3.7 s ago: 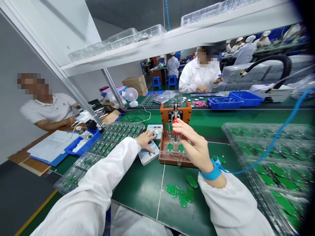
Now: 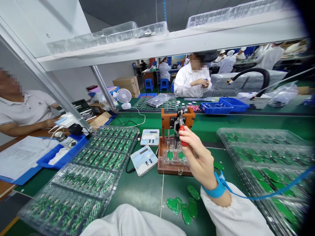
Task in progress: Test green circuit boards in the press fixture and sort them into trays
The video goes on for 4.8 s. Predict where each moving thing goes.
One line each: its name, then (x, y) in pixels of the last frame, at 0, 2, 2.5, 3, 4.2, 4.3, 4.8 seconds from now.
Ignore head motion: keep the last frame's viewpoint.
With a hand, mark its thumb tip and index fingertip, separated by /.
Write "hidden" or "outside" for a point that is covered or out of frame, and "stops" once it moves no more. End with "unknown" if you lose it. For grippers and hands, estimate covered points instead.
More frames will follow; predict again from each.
red-handled press lever: (184, 136) (183, 137) (185, 90) (180, 96) stops
green oval circuit board: (170, 155) (170, 155) (170, 155) (170, 155) (265, 208) outside (314, 225)
green oval circuit board: (181, 155) (181, 155) (181, 155) (181, 155) (270, 209) outside outside
right hand: (183, 147)/(178, 138) (183, 146)/(178, 138) (186, 79)/(175, 80) (188, 97)/(186, 100) (272, 206)/(265, 202) outside (313, 211)/(309, 205)

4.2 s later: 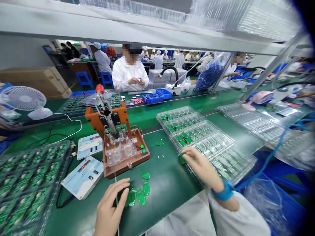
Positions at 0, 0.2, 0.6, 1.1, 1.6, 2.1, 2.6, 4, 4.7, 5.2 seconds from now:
red-handled press lever: (100, 89) (100, 89) (100, 89) (100, 89) (100, 89) (100, 89) (100, 89) (100, 89) (100, 89) (86, 105)
green oval circuit board: (181, 159) (202, 151) (200, 154) hidden hidden hidden hidden hidden hidden hidden
green oval circuit board: (183, 158) (204, 150) (203, 156) hidden hidden hidden hidden hidden hidden hidden
green oval circuit board: (127, 199) (127, 199) (127, 199) (127, 199) (119, 194) (120, 194) (116, 170) (114, 158) stops
green oval circuit board: (146, 176) (146, 176) (146, 176) (146, 176) (146, 176) (145, 175) (136, 158) (128, 153) (125, 154) (125, 154)
left hand: (128, 190)/(130, 186) (124, 190)/(127, 187) (123, 189)/(126, 186) (125, 204)/(130, 200) (122, 194)/(125, 191) (121, 198)/(125, 189) (118, 178)/(118, 170) (127, 179)/(128, 174) (130, 181)/(133, 176) (129, 180)/(132, 177)
right hand: (183, 156)/(181, 155) (203, 147)/(202, 146) (198, 147)/(198, 145) (164, 178)/(160, 177) (147, 179)/(140, 172) (151, 176)/(138, 174) (137, 164)/(133, 157) (130, 158)/(127, 152) (110, 93)/(111, 87) (83, 100)/(70, 85)

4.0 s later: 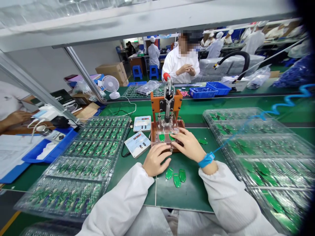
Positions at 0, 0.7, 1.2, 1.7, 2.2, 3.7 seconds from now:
red-handled press lever: (166, 77) (166, 77) (172, 83) (172, 112) stops
left hand: (169, 157)/(171, 154) (170, 160)/(173, 157) (170, 159)/(173, 158) (170, 159)/(173, 158) (171, 159)/(174, 158) (141, 146)/(141, 127)
right hand: (173, 142)/(171, 136) (176, 78)/(175, 73) (172, 78)/(164, 66) (174, 119)/(166, 108) (172, 129)/(170, 115) (172, 126)/(170, 114)

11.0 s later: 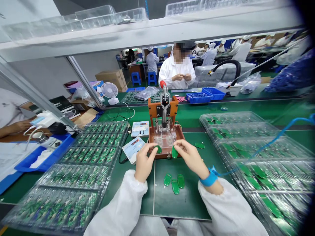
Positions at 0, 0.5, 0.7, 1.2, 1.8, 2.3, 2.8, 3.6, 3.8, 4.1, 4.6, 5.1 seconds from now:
green oval circuit board: (158, 149) (183, 182) (192, 187) (195, 193) (311, 221) (301, 215) hidden hidden hidden hidden hidden hidden
green oval circuit board: (175, 152) (191, 178) (197, 188) (197, 194) outside (311, 223) hidden hidden hidden hidden hidden hidden
green oval circuit board: (167, 180) (167, 180) (167, 180) (167, 180) (167, 180) (167, 180) (167, 180) (164, 164) (160, 143) stops
green oval circuit board: (181, 182) (181, 182) (181, 182) (181, 182) (181, 182) (181, 182) (181, 182) (182, 163) (173, 142) (171, 141) stops
left hand: (157, 148)/(157, 146) (180, 177)/(176, 177) (185, 186)/(181, 186) (189, 189)/(186, 190) (182, 186)/(187, 186) (182, 185)/(185, 184) (168, 174)/(171, 176) (165, 168)/(166, 163) (160, 146)/(160, 142) (161, 145)/(161, 143) (160, 145)/(161, 143) (171, 164)/(176, 160)
right hand: (175, 145)/(173, 146) (187, 170)/(182, 165) (192, 178)/(189, 178) (191, 185)/(189, 182) outside/(309, 213) (303, 201)/(295, 194) (237, 190)/(231, 184) (183, 169)/(180, 161) (173, 146)/(171, 141) (170, 145)/(168, 139) (171, 144)/(168, 139) (184, 121)/(179, 120)

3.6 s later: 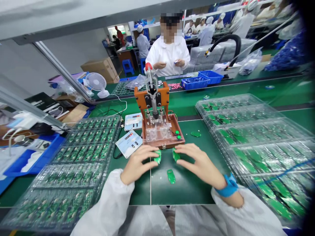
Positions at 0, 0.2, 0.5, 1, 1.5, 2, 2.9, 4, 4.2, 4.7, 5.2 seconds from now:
red-handled press lever: (149, 68) (149, 68) (149, 68) (149, 68) (149, 68) (146, 56) (152, 111) (154, 110) stops
green oval circuit board: (157, 157) (152, 135) stops
green oval circuit board: (176, 155) (166, 133) (164, 133) stops
left hand: (158, 162)/(159, 156) (153, 139)/(153, 135) (154, 138)/(154, 135) (153, 138)/(154, 136) (165, 156)/(169, 152) (166, 157)/(171, 156) (168, 158)/(172, 156) (136, 145)/(136, 125) (133, 145)/(132, 125) (133, 147)/(133, 126) (133, 148)/(134, 127)
right hand: (177, 160)/(174, 152) (166, 137)/(164, 132) (164, 136)/(161, 131) (164, 136)/(162, 131) (176, 110)/(171, 110) (137, 39)/(137, 53) (158, 123)/(147, 112) stops

